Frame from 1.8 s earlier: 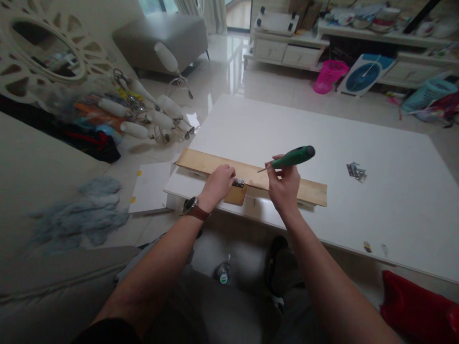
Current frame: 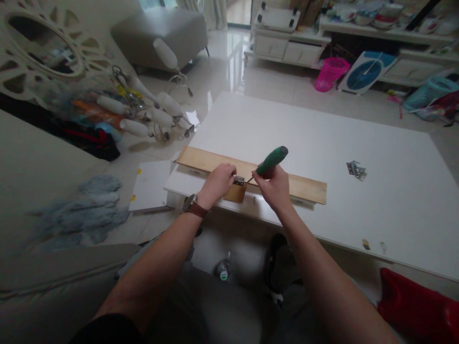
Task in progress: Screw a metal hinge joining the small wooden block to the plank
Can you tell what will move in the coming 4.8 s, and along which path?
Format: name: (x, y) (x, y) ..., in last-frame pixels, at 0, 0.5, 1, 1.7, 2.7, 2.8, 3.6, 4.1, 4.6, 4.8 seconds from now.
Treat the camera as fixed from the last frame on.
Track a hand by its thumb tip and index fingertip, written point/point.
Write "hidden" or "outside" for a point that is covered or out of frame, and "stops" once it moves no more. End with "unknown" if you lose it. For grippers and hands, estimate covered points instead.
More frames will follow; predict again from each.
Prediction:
green-handled screwdriver: (269, 163) (262, 168) stops

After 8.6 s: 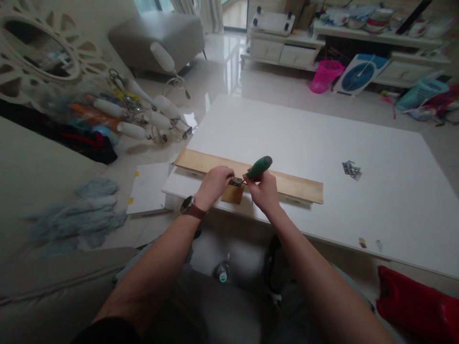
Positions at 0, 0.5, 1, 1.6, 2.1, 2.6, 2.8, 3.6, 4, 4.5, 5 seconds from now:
green-handled screwdriver: (257, 169) (253, 173) (252, 174) (250, 175) (252, 175) (252, 178) (255, 177) (242, 186) (243, 202) (259, 186) (220, 227)
metal hinge: (236, 182) (236, 183) (235, 183) (235, 183) (236, 183) (235, 182) (236, 183) (236, 189) stops
left hand: (231, 178)/(233, 181) (233, 177)/(231, 180) (230, 178)/(233, 181) (230, 177)/(231, 181) (233, 177)/(231, 181) (229, 178)/(233, 182) (231, 179)/(232, 181) (229, 182)/(231, 183) (227, 185)/(230, 187) (239, 199)/(241, 203) (245, 216)/(247, 219)
right hand: (245, 176)/(246, 175) (240, 178)/(241, 178) (240, 179)/(241, 178) (239, 180)/(240, 180) (242, 177)/(242, 179) (242, 177)/(242, 178) (243, 175)/(245, 177) (246, 192)/(240, 192) (246, 206)/(235, 199) (252, 190)/(250, 194) (208, 237)/(207, 223)

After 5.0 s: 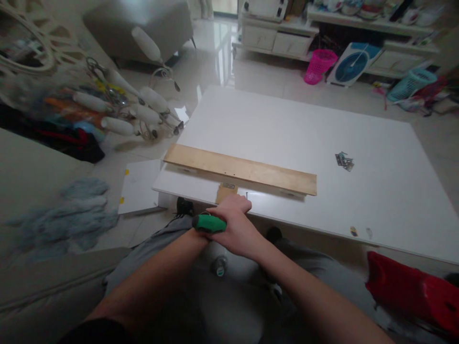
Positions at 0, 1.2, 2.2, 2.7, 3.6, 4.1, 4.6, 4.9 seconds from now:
green-handled screwdriver: (213, 224) (257, 178) (262, 169) (261, 169) (264, 170) (265, 170) (263, 174) (260, 177)
small wooden block: (227, 194) (222, 193) hidden hidden hidden hidden (241, 200) (248, 200)
left hand: (240, 211)/(241, 213) (248, 195)/(249, 195) (240, 194)/(241, 195) (240, 195)/(242, 195) (235, 194)/(236, 186) (235, 198)/(238, 191) (238, 203)/(257, 189) (243, 204)/(257, 199)
right hand: (200, 234)/(200, 219) (246, 183)/(247, 182) (252, 170)/(255, 172) (252, 171)/(255, 173) (256, 171)/(260, 176) (256, 171)/(259, 175) (249, 174)/(254, 181) (247, 178)/(250, 182)

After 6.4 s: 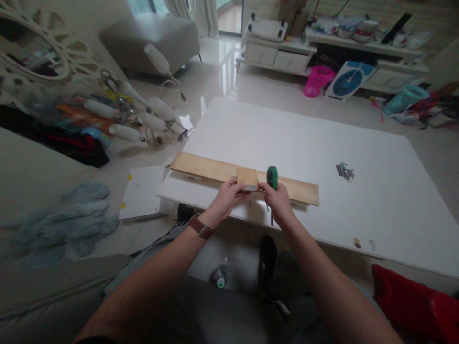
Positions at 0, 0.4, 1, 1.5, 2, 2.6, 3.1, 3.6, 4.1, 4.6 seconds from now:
green-handled screwdriver: (273, 184) (268, 181) (279, 173) (286, 165) (277, 167) (274, 167) (269, 170) (267, 167) stops
left hand: (249, 184)/(248, 181) (246, 190)/(245, 186) (246, 189)/(237, 183) (244, 192)/(236, 179) (245, 192)/(238, 178) (240, 194)/(244, 180) (243, 194)/(250, 184) (243, 196)/(252, 188) (243, 197)/(254, 187) (247, 190)/(256, 183)
right hand: (259, 181)/(264, 189) (258, 184)/(263, 191) (272, 169)/(270, 172) (277, 164)/(280, 156) (267, 168)/(274, 159) (263, 170)/(270, 163) (258, 174)/(269, 162) (259, 174)/(268, 162) (257, 175)/(271, 159) (261, 174)/(270, 157)

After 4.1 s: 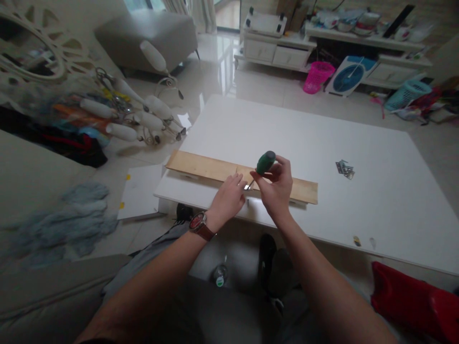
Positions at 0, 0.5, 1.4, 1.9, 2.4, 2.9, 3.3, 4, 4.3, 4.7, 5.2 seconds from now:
left hand: (241, 196)/(252, 186) (245, 188)/(253, 181) (249, 182)/(256, 179) (249, 181)/(255, 180) (250, 181)/(255, 180) (251, 181)/(257, 180) (248, 181)/(255, 183) (252, 181)/(259, 181) (252, 181)/(260, 180) (252, 183)/(258, 183) (250, 183)/(254, 184)
right hand: (254, 173)/(268, 157) (259, 173)/(267, 155) (253, 174)/(264, 158) (253, 174)/(263, 160) (254, 173)/(265, 157) (254, 172)/(268, 157) (250, 173)/(262, 158) (250, 175)/(262, 160) (252, 177)/(259, 160) (250, 176)/(258, 165) (250, 177)/(258, 164)

